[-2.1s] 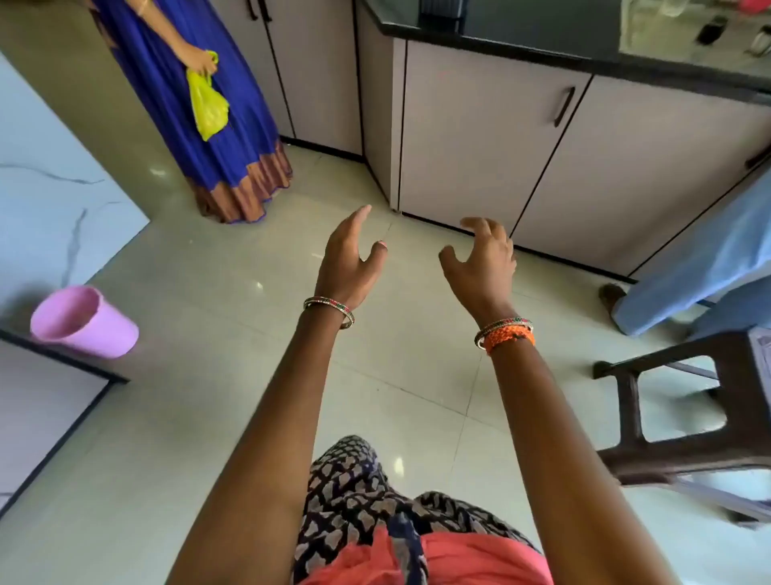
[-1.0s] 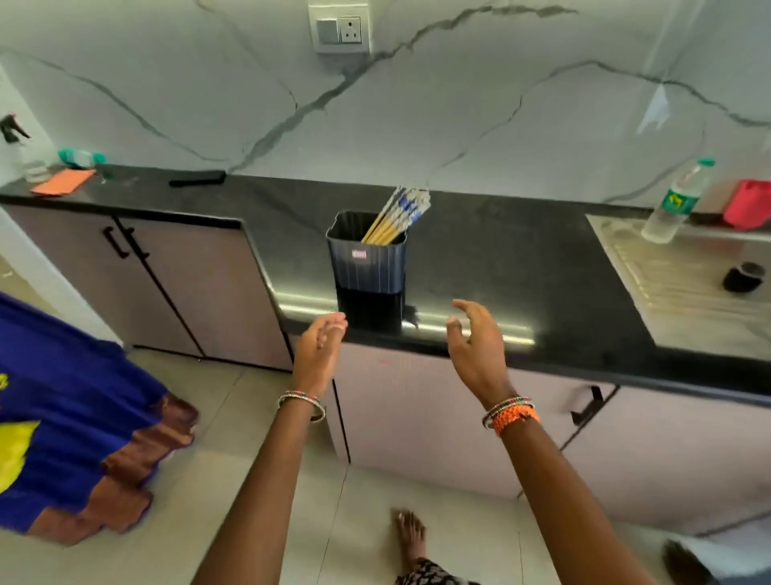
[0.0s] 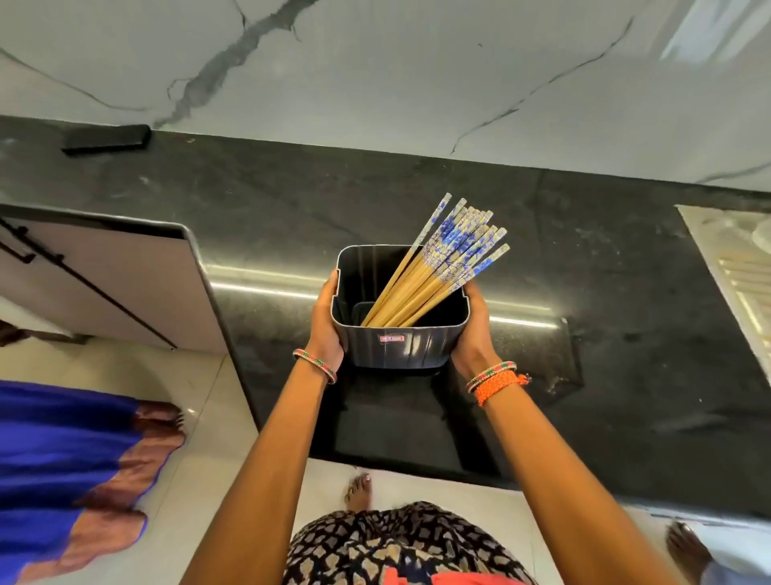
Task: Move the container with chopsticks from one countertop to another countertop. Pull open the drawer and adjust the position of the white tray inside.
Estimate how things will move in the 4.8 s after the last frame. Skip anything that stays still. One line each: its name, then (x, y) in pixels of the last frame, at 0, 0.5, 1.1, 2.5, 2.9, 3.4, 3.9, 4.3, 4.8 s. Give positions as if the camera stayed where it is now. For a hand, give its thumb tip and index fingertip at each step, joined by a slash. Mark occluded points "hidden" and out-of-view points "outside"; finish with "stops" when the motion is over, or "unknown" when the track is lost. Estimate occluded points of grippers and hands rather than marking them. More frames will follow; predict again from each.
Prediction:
dark ribbed plastic container: (399, 316) (228, 482) hidden hidden hidden hidden hidden hidden hidden
left hand: (343, 273)/(377, 273) (89, 556)/(132, 539) unknown
right hand: (455, 274)/(425, 280) (243, 394)/(216, 417) unknown

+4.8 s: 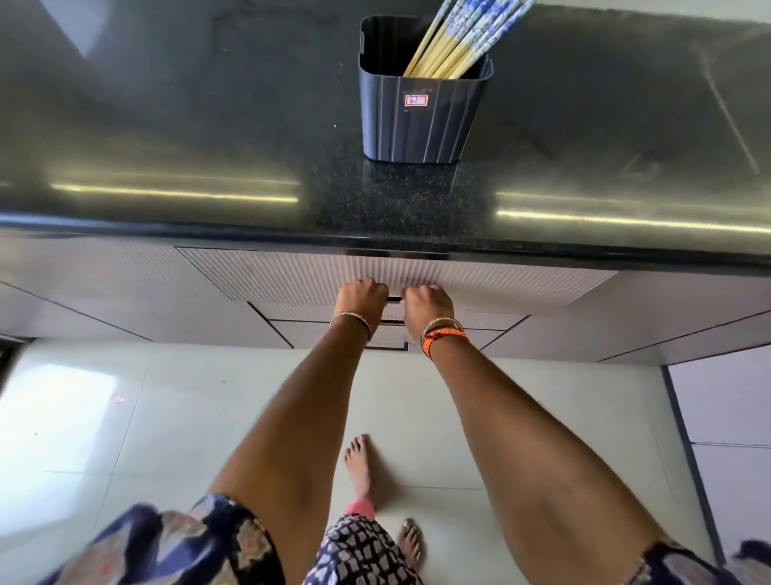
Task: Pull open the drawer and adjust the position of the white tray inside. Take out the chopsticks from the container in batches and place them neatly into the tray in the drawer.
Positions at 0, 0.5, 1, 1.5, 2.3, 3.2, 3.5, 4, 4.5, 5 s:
dark ribbed plastic container: (420, 96) (420, 96) (420, 96) (420, 96) (420, 96) (420, 96) (420, 96) (420, 96) (420, 96) (403, 138)
drawer with ribbed front and black handle: (395, 282) (394, 308) (395, 338) (390, 387) (392, 372) stops
white slotted plastic tray: hidden hidden (363, 303) (363, 303) (354, 341) (396, 477) (394, 467) stops
left hand: (378, 295)/(374, 291) (406, 348)/(400, 343) (412, 424)/(396, 413) outside (318, 387)/(320, 359) (327, 547)/(348, 519) (327, 545)/(346, 511) (368, 160)/(396, 150) (382, 90)/(385, 68) (362, 126)/(361, 125)
right hand: (412, 294)/(409, 294) (413, 358)/(405, 357) (397, 425)/(408, 420) outside/(402, 584) (399, 373)/(389, 359) (421, 544)/(419, 530) (417, 553)/(415, 531) (521, 162)/(498, 160) outside/(492, 25) (485, 21)/(494, 52)

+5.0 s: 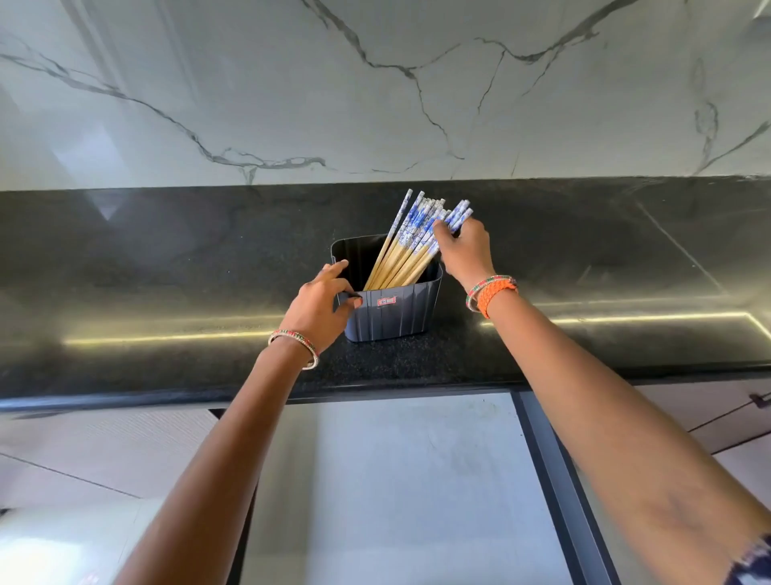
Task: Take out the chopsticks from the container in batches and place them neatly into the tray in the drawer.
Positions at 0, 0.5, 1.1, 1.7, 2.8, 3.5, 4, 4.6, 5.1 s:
bunch of blue-topped wooden chopsticks: (431, 247) (495, 282) outside outside outside hidden hidden hidden outside
bunch of blue-topped wooden chopsticks: hidden hidden hidden hidden hidden hidden (425, 244) (440, 209) (374, 551)
left hand: (355, 300)/(354, 297) (452, 312)/(434, 283) outside outside outside (355, 266)/(361, 245) (358, 265)/(360, 251) (416, 250)/(399, 213) (366, 529)/(349, 541)
right hand: (438, 223)/(448, 244) (531, 228)/(523, 261) outside outside outside (438, 233)/(441, 246) (435, 212)/(449, 234) (489, 151)/(485, 189) (410, 510)/(423, 528)

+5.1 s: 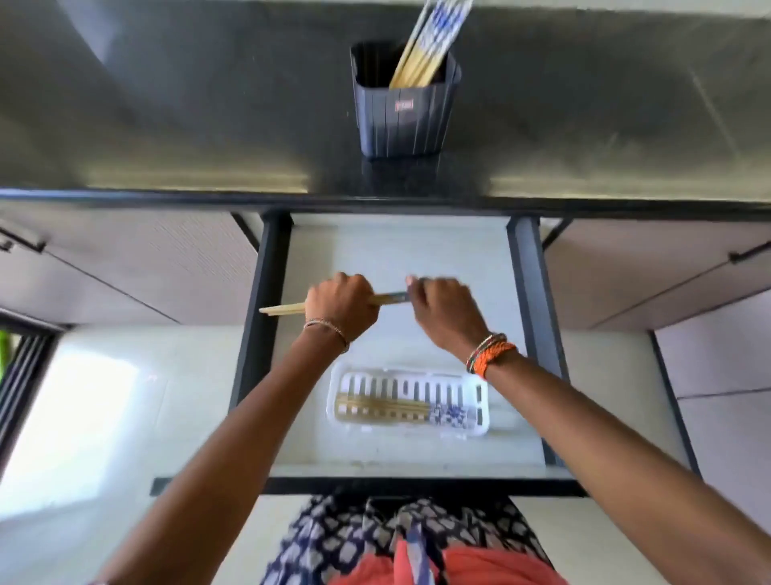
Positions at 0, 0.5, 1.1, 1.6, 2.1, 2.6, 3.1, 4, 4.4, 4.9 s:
white slotted plastic tray: (408, 402) (408, 402) (408, 396) (405, 395) (410, 396) (410, 396) (410, 396) (410, 396) (410, 396) (407, 382)
bunch of blue-topped wooden chopsticks: (379, 299) (410, 383) (401, 384) (403, 382) (408, 376) hidden hidden hidden hidden hidden
bunch of blue-topped wooden chopsticks: hidden hidden hidden hidden hidden hidden (435, 45) (457, 157) (410, 368) (390, 377)
left hand: (373, 293)/(360, 303) (344, 386)/(344, 347) (329, 383)/(331, 391) (331, 382)/(334, 391) (341, 322)/(341, 301) (373, 63)/(377, 39) (381, 67)/(379, 77) (427, 168)/(411, 185) (381, 374)/(384, 358) (332, 377)/(335, 357)
right hand: (410, 277)/(418, 297) (446, 393)/(425, 380) (431, 391)/(408, 376) (454, 391)/(436, 384) (419, 320)/(411, 322) (471, 61)/(467, 57) (445, 3)/(454, 29) (525, 115)/(534, 130) (415, 371)/(410, 363) (422, 381)/(391, 356)

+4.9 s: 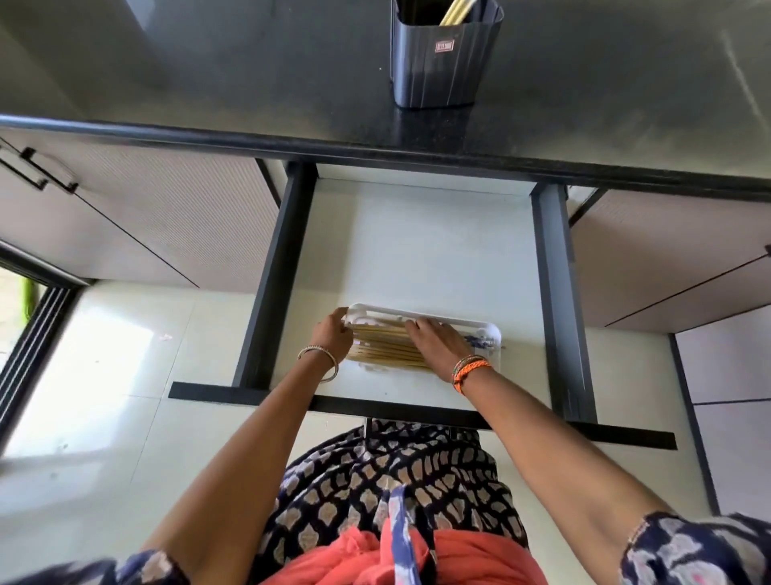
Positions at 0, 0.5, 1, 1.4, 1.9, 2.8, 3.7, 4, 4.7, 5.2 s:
dark ribbed plastic container: (442, 51) (442, 51) (442, 51) (442, 51) (442, 51) (442, 51) (447, 36) stops
bunch of blue-topped wooden chopsticks: (404, 334) (407, 340) (415, 338) (418, 339) (418, 339) hidden hidden hidden hidden hidden
bunch of blue-topped wooden chopsticks: (458, 12) (458, 12) (458, 12) (458, 12) (458, 12) (458, 12) (463, 2) outside (426, 327) (415, 336)
left hand: (346, 329)/(350, 312) (345, 329)/(352, 321) (345, 329)/(350, 315) (347, 330)/(358, 327) (346, 335)/(355, 327) (434, 16)/outside (442, 8)/(441, 18) (452, 0)/outside (379, 287)/(376, 299) (342, 337)/(342, 336)
right hand: (436, 340)/(406, 314) (436, 341)/(411, 321) (407, 349)/(419, 335) (433, 349)/(447, 334) (444, 360)/(462, 339) outside outside outside (454, 325)/(436, 323) (453, 345)/(430, 332)

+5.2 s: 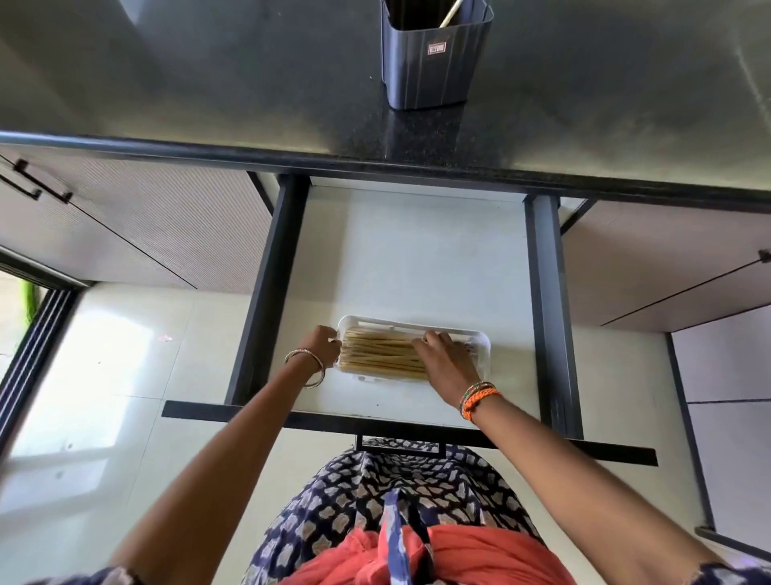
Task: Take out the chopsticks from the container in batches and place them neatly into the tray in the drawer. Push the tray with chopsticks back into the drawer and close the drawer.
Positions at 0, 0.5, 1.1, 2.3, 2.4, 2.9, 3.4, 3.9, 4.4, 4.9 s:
drawer with ribbed front and black handle: (410, 308) (410, 308) (410, 308) (410, 308) (410, 308) (410, 308) (410, 308) (413, 297) (413, 270) (417, 249)
single blue-topped wooden chopstick: (451, 13) (451, 13) (451, 13) (410, 336) (407, 339) hidden hidden hidden hidden hidden
left hand: (334, 348)/(335, 345) (337, 347)/(345, 350) (418, 2)/outside (360, 325)/(362, 326) (341, 331)/(349, 330) (371, 370)/(368, 342) (375, 364)/(376, 366) (384, 432)/(391, 417) (391, 346)/(393, 333) (389, 240)/(394, 193)
right hand: (442, 358)/(420, 344) (440, 343)/(421, 339) outside (457, 354)/(445, 353) (456, 365)/(445, 366) (432, 359)/(431, 370) (434, 373)/(432, 384) (442, 436)/(419, 422) (449, 348)/(428, 338) (439, 250)/(448, 190)

